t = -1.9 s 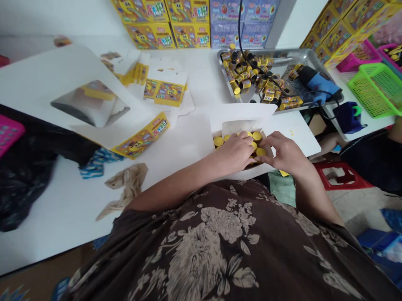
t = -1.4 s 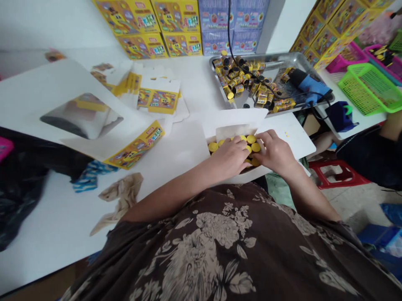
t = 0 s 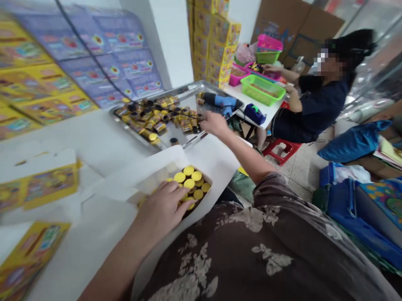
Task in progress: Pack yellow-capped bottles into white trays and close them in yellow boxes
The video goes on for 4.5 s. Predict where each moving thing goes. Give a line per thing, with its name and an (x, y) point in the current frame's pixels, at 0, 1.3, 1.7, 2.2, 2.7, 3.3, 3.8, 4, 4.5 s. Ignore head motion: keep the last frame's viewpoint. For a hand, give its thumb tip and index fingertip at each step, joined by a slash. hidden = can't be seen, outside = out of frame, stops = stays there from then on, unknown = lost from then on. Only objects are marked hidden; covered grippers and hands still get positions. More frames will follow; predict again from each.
yellow window box filled with bottles: (177, 189) (177, 189) (177, 189) (177, 189) (181, 193) (186, 215) (186, 219) (187, 218) (183, 205)
small yellow-capped bottle: hidden (206, 123) (215, 129) (213, 125) stops
left hand: (191, 194)/(190, 194) (120, 177)/(118, 188) (97, 171)/(83, 184) (123, 203)/(128, 195) (149, 206)/(152, 200) (165, 224)/(160, 213) (167, 264)/(161, 224) (195, 251)/(164, 217) (191, 236)/(167, 199)
right hand: (201, 122)/(205, 121) (200, 121)/(207, 126) (200, 137)/(208, 131) (198, 177)/(199, 169) (195, 175)/(191, 168) (199, 192)/(198, 184) (210, 195)/(196, 191) (213, 213)/(195, 191) (204, 208)/(188, 187)

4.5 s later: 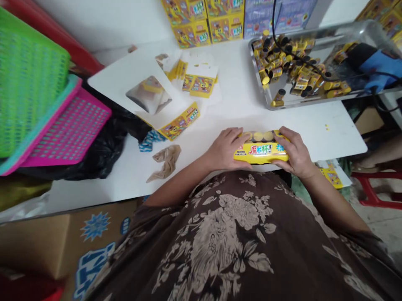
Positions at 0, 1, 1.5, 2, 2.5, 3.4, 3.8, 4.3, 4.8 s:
yellow window box filled with bottles: (261, 147) (260, 147) (257, 145) (259, 141) (259, 141) (260, 139) (257, 136) (248, 131) (247, 131)
left hand: (249, 173)/(250, 135) (250, 171)/(251, 135) (250, 164)/(248, 125) (250, 160)/(246, 125) (246, 164)/(245, 120) (248, 164)/(250, 126) (246, 157)/(243, 128) (239, 155)/(234, 123) (244, 150)/(246, 135)
right hand: (271, 164)/(277, 136) (268, 159)/(264, 141) (255, 153)/(248, 142) (250, 151)/(242, 142) (252, 150)/(245, 145) (244, 150)/(245, 153) (244, 148)/(242, 150) (262, 140)/(257, 130) (259, 147)/(254, 134)

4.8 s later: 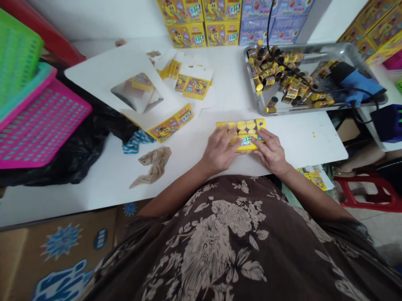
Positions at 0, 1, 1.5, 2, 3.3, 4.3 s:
yellow window box filled with bottles: (242, 135) (269, 118) (284, 113) (292, 112) (296, 116) (255, 122)
left hand: (238, 154)/(241, 139) (245, 137)/(244, 147) (245, 134)/(241, 142) (247, 134)/(243, 141) (247, 135)/(244, 139) (244, 138)/(241, 143)
right hand: (252, 151)/(248, 139) (356, 129)/(348, 128) outside unknown

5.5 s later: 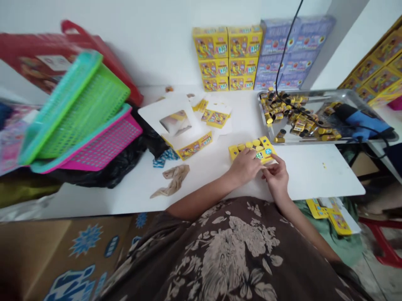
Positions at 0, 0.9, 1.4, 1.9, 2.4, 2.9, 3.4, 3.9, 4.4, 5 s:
yellow window box filled with bottles: (252, 153) (242, 42) (242, 15) (247, 12) stops
empty yellow box with white interior: (185, 134) (185, 134) (185, 134) (185, 134) (186, 135) (250, 153) (256, 154) (258, 164) (258, 163) (248, 143)
handful of yellow-capped bottles: hidden hidden hidden hidden hidden hidden hidden (293, 125) (288, 137) (279, 135)
left hand: (261, 164)/(257, 165) (244, 70)/(232, 38) (238, 33)/outside (252, 75)/(248, 69) (201, 143)/(195, 135) (253, 171)/(253, 175) (234, 135)/(226, 131) (243, 150)/(240, 152) (241, 147)/(240, 147) (232, 135)/(232, 138)
right hand: (262, 166)/(270, 156) (276, 180)/(275, 178) (277, 182)/(274, 181) (278, 180)/(276, 182) (278, 177)/(276, 180) (303, 140)/(299, 140) (290, 122)/(298, 118) (285, 127)/(291, 123) (283, 131)/(286, 132) (275, 145)/(277, 136)

